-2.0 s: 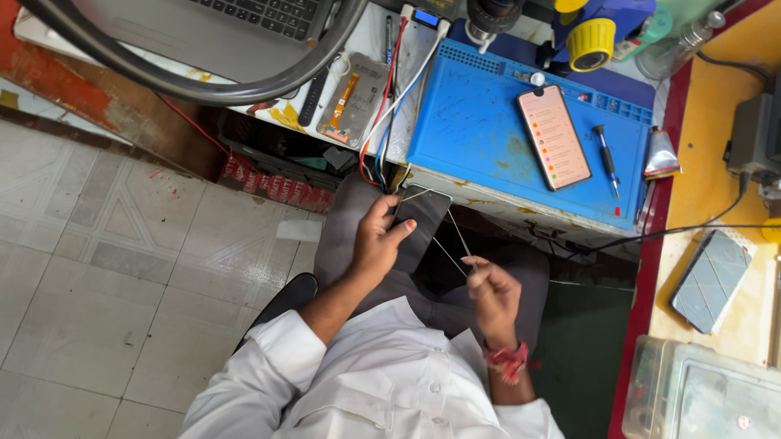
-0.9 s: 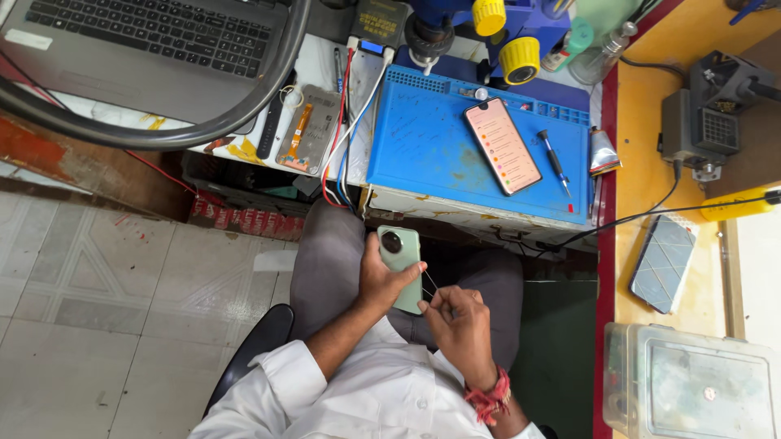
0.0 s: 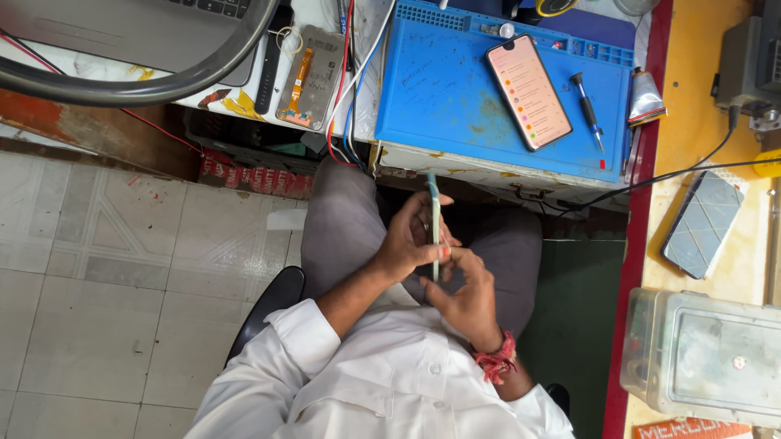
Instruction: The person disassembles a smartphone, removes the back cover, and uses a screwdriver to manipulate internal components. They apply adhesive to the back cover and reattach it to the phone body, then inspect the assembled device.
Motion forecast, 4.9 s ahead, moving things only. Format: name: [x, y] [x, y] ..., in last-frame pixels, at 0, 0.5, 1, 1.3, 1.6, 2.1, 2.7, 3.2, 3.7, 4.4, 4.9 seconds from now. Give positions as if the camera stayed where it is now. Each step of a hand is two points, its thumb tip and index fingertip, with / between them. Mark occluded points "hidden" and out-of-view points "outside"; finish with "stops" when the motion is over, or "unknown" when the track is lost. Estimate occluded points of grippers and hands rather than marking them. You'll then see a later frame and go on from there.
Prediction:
light green smartphone: [434, 228] [436, 195] [429, 196] [425, 206] [422, 221] [409, 230] [321, 228] [309, 226] [359, 250] [403, 256] [404, 257]
thin rubber band: [289, 39] [289, 39] [289, 39] [289, 39] hidden hidden hidden hidden hidden [445, 266] [417, 267]
left hand: [445, 249]/[447, 201] [461, 201]/[432, 165] [461, 195]/[415, 173] [459, 213]/[411, 179] [392, 194]/[399, 209] [388, 209]/[395, 203] [309, 216]/[307, 198] [294, 207]/[297, 189] [348, 229]/[353, 202] [396, 233]/[409, 218] [412, 245]/[417, 228]
right hand: [424, 280]/[440, 256] [437, 271]/[456, 261] [421, 293]/[419, 267] [445, 257]/[461, 240] [434, 258]/[431, 244] [424, 261]/[421, 249] [349, 150]/[362, 139] [296, 43]/[304, 44] [376, 235]/[373, 235] [543, 270]/[533, 265] [410, 306]/[432, 224]

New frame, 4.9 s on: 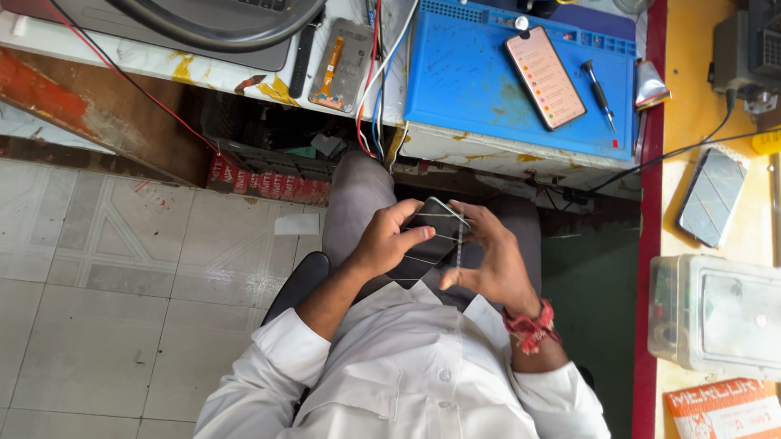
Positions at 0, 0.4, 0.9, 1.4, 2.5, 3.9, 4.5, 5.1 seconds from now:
light green smartphone: [426, 243] [436, 252] [425, 253] [419, 249] [417, 250] [440, 157] [445, 182] [452, 201]
thin rubber band: [449, 239] [445, 246] [447, 239] [449, 232] [431, 259] hidden hidden hidden
left hand: [431, 234]/[434, 218] [437, 235]/[439, 214] [434, 233]/[427, 208] [390, 213]/[435, 193] [423, 222]/[428, 190] [425, 150]/[406, 95] [452, 202]/[435, 128] [457, 178]/[445, 138]
right hand: [437, 285]/[453, 208] [446, 258]/[440, 234] [429, 259]/[433, 246] [423, 310]/[447, 273] [430, 299]/[441, 274] [513, 237]/[505, 234] [531, 245]/[516, 225] [442, 251]/[477, 200]

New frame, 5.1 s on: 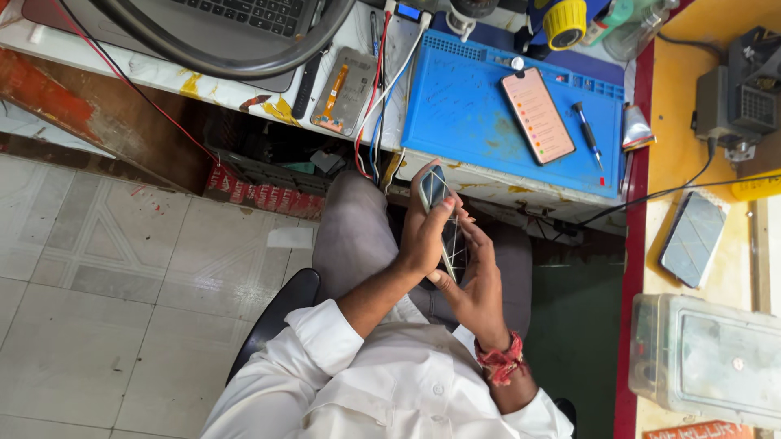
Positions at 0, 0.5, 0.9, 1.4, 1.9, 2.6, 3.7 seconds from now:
light green smartphone: [443, 223] [435, 242] [439, 250] [434, 246] [491, 246] [745, 233] [735, 232]
left hand: [448, 201]/[438, 161] [395, 217]/[442, 203] [415, 257]/[456, 210] [422, 248]/[454, 211] [505, 262]/[480, 217] [552, 276]/[558, 250] [397, 300]/[395, 275]
right hand: [432, 272]/[467, 222] [487, 262]/[418, 257] [473, 259]/[428, 259] [477, 258]/[428, 257] [484, 294]/[530, 250] [709, 248]/[744, 264] [682, 234]/[706, 251]

